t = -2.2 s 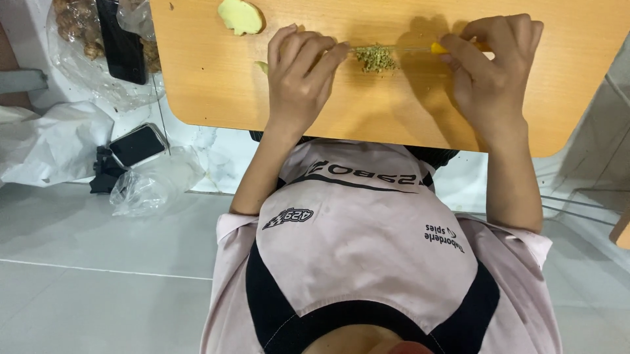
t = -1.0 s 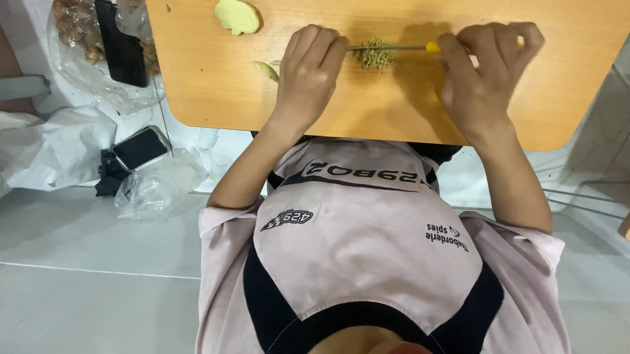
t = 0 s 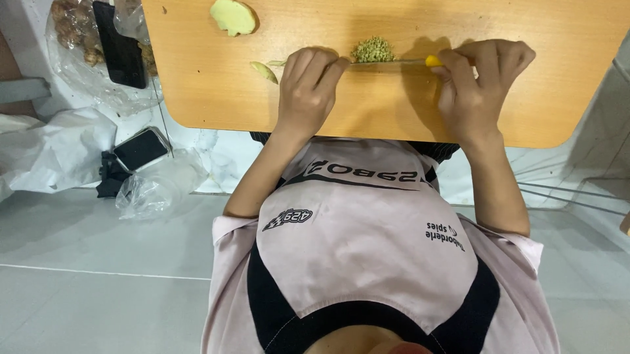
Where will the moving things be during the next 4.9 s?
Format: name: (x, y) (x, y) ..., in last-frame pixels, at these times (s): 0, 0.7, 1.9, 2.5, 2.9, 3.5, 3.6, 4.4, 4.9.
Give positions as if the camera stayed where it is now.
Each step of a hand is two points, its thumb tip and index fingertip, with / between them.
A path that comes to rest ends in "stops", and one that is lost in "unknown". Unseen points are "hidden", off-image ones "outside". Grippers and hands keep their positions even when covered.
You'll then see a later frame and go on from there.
right hand: (436, 56)/(438, 56) (446, 45)/(435, 48) (435, 37)/(436, 37) (432, 43)/(434, 44) (437, 47)/(434, 50) (429, 42)/(432, 41) (431, 40)/(433, 47) (437, 49)/(435, 51) (438, 40)/(441, 43)

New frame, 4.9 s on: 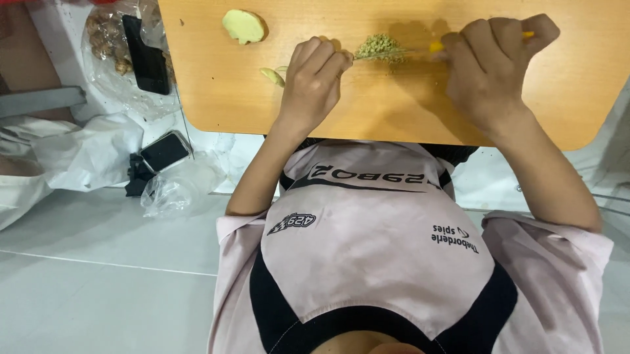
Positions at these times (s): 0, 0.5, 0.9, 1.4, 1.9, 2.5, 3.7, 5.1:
yellow-handled knife: (424, 49) (422, 52) (421, 46) (420, 49) (417, 39) (417, 49) (418, 38) (418, 31)
left hand: (345, 59)/(347, 63) (345, 57)/(345, 63) (345, 57)/(346, 63) (340, 55)/(343, 61) (343, 50)/(341, 56) stops
right hand: (442, 34)/(444, 36) (437, 37)/(443, 45) (437, 31)/(444, 36) (433, 32)/(440, 39) (426, 27)/(439, 31) (427, 35)/(439, 40) (427, 26)/(434, 30) (422, 24)/(433, 30)

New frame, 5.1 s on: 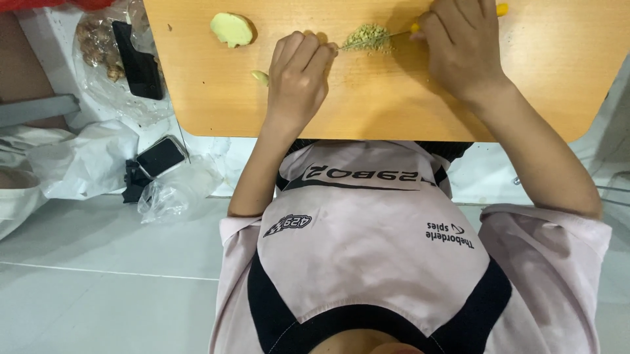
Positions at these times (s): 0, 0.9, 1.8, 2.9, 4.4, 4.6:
left hand: (333, 48)/(331, 53) (335, 50)/(334, 55) (326, 34)/(326, 39) (335, 40)/(334, 44) (389, 26)/(336, 11) (396, 19)/outside
right hand: (410, 23)/(421, 28) (412, 19)/(424, 23) (412, 13)/(422, 21) (413, 20)/(426, 25) (419, 9)/(427, 13) (413, 9)/(424, 14)

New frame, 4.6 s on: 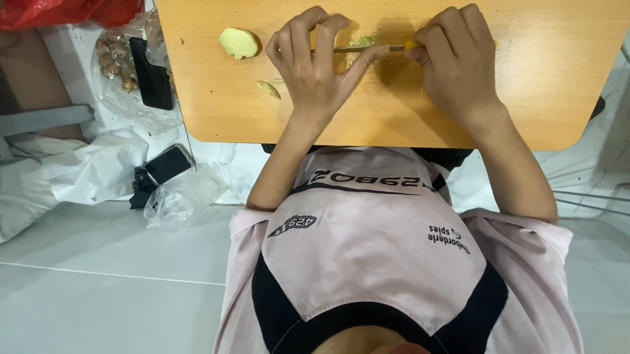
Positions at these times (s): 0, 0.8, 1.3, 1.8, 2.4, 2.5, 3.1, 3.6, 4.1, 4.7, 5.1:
yellow-handled knife: (401, 47) (407, 45) (416, 57) (413, 74) (430, 68) (431, 70) (399, 77) (416, 79) (399, 80) (466, 84) (438, 27)
left hand: (391, 42)/(346, 22) (352, 54)/(365, 43) (347, 53)/(355, 49) (369, 67)/(366, 54) (354, 58)/(358, 48) (353, 59)/(353, 39) (408, 85)/(347, 32) (374, 62)/(355, 56) (414, 75)/(353, 19) (366, 51)/(357, 53) (367, 66)/(366, 65)
right hand: (406, 33)/(416, 38) (422, 34)/(428, 34) (430, 52)/(438, 56) (427, 66)/(430, 74) (441, 86)/(444, 72) (442, 88)/(443, 75) (410, 92)/(416, 83) (425, 92)/(431, 85) (415, 92)/(419, 87) (470, 98)/(480, 89) (450, 37)/(450, 25)

